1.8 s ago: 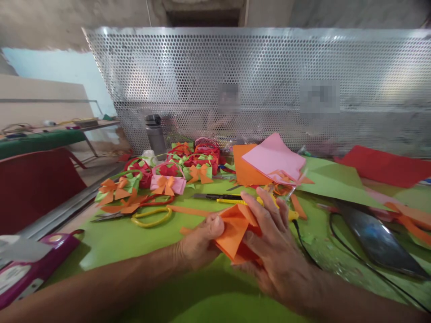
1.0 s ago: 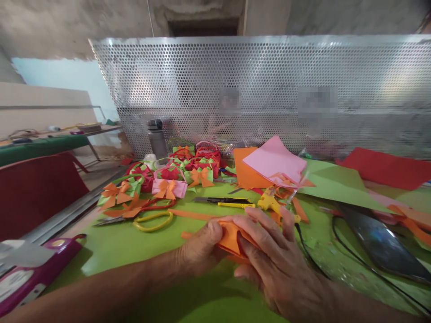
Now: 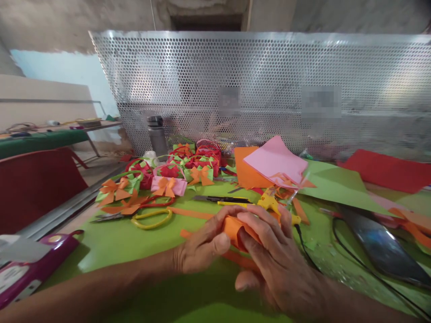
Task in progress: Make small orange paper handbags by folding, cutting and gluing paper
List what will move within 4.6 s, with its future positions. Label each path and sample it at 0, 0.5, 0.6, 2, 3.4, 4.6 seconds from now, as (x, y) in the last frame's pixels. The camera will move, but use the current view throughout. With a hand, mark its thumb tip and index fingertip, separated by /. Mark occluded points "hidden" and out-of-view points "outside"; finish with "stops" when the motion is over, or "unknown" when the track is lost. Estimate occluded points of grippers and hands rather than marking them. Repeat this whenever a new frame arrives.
folded orange paper bag: (237, 231) (240, 232) (240, 233) (244, 232) (242, 227) (226, 199)
left hand: (233, 238)/(248, 211) (239, 231)/(249, 213) (239, 231)/(250, 213) (241, 227)/(252, 215) (243, 261)/(251, 209) (204, 185)/(239, 204)
right hand: (236, 285)/(233, 234) (237, 252)/(235, 237) (237, 253)/(237, 239) (242, 242)/(246, 239) (252, 240)/(243, 245) (256, 234)/(266, 190)

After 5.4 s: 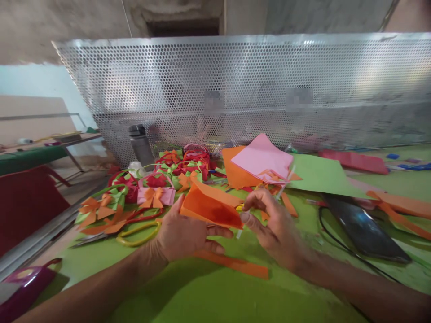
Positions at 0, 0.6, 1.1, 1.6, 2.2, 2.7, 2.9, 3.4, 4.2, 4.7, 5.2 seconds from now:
folded orange paper bag: (210, 206) (227, 229) (227, 234) (219, 232) (222, 231) (227, 239) (227, 241) (225, 241) (227, 248) stops
left hand: (186, 194)/(225, 207) (211, 213)/(224, 208) (220, 229)/(225, 225) (213, 219)/(224, 218) (215, 226)/(226, 218) (217, 233)/(227, 229) (220, 235)/(227, 229) (222, 239)/(226, 222) (221, 240)/(234, 228) (225, 244)/(231, 226) (227, 247)/(232, 221)
right hand: (243, 214)/(246, 205) (255, 223)/(252, 231) (236, 241)/(238, 225) (241, 237)/(241, 223) (239, 243)/(235, 232) (240, 244)/(236, 252) (241, 242)/(236, 249) (239, 247)/(235, 252) (246, 255)/(237, 263) (245, 270)/(237, 270) (244, 268)/(237, 269)

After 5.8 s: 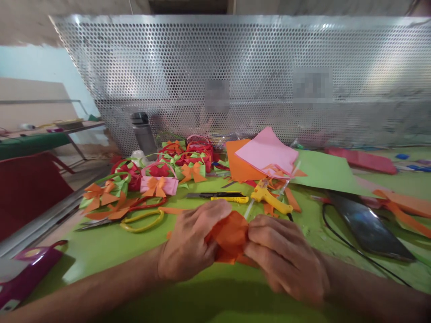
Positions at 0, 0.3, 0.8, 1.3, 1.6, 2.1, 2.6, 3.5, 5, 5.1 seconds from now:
folded orange paper bag: (230, 237) (230, 233) (231, 228) (231, 229) (231, 224) (230, 229) (229, 230) (234, 246) (239, 220) (239, 223)
left hand: (226, 228)/(231, 211) (227, 232)/(231, 207) (217, 220)/(225, 216) (215, 222)/(230, 222) (217, 219)/(232, 220) (218, 219)/(228, 225) (219, 218)/(219, 226) (225, 230)/(228, 231) (246, 246)/(244, 258) (247, 248)/(246, 254)
right hand: (255, 256)/(243, 255) (258, 252)/(245, 252) (258, 245)/(247, 248) (257, 241)/(248, 246) (257, 232)/(246, 241) (258, 232)/(248, 241) (255, 229)/(249, 235) (246, 226)/(253, 241) (251, 211)/(263, 224) (250, 211)/(262, 224)

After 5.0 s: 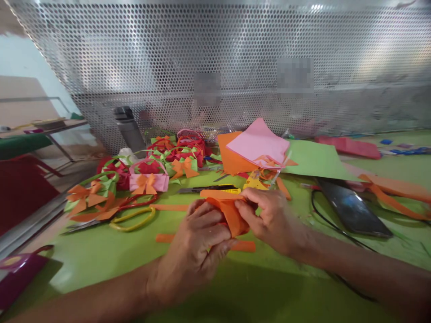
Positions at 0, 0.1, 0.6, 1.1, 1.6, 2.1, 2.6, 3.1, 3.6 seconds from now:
folded orange paper bag: (228, 213) (228, 215) (225, 214) (223, 215) (223, 217) (221, 221) (216, 219) (213, 218) (209, 218)
left hand: (234, 237)/(234, 248) (236, 238)/(235, 245) (234, 236)/(241, 248) (233, 234)/(243, 243) (228, 230)/(228, 248) (227, 228)/(232, 242) (222, 229)/(219, 245) (221, 229)/(218, 244) (225, 237)/(227, 249)
right hand: (240, 202)/(252, 214) (239, 202)/(250, 215) (236, 207)/(232, 208) (234, 212)/(227, 206) (236, 210)/(235, 218) (233, 214)/(233, 222) (236, 218)/(231, 218) (240, 226)/(222, 204) (239, 224)/(245, 234)

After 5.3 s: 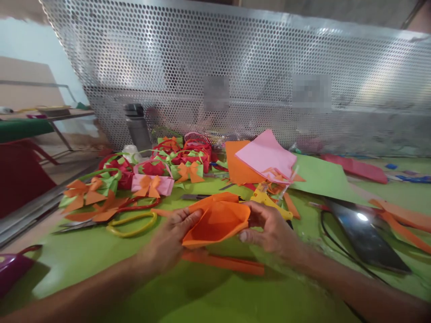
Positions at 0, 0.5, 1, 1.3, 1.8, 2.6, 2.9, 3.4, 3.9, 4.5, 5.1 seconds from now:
folded orange paper bag: (217, 222) (212, 215) (216, 216) (221, 208) (214, 201) (206, 197) (205, 199) (208, 197) (206, 196) (198, 193) (195, 185)
yellow hot glue gun: (267, 199) (267, 199) (267, 199) (267, 199) (267, 199) (264, 197) (266, 196) (265, 212) (263, 239) (253, 297) outside
orange paper strip: (219, 262) (219, 262) (219, 262) (219, 262) (219, 262) (219, 262) (219, 262) (219, 262) (219, 262) (219, 262) (200, 273)
right hand: (238, 235)/(231, 213) (237, 229)/(235, 209) (235, 237)/(234, 214) (237, 231)/(239, 205) (252, 210)/(252, 183) (271, 206)/(274, 198) (272, 202)/(270, 190) unknown

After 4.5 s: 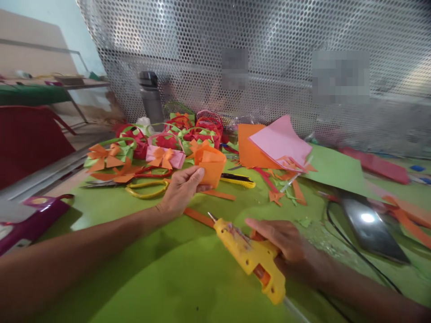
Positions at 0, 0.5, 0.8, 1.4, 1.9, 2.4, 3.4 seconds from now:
folded orange paper bag: (209, 166) (207, 158) (205, 152) (225, 166) (246, 181) (259, 195) (259, 196)
yellow hot glue gun: (252, 258) (249, 280) (235, 275) (269, 248) (295, 242) (285, 245) (284, 250)
orange paper strip: (205, 220) (208, 231) (236, 212) (245, 234) stops
left hand: (206, 170)/(209, 177) (204, 162)/(206, 168) (199, 155)/(204, 159) unknown
right hand: (264, 245)/(246, 220) (254, 287)/(239, 241) (249, 272)/(230, 237) (264, 255)/(257, 226) (316, 270)/(319, 266) (306, 260)/(315, 266) (311, 274)/(322, 280)

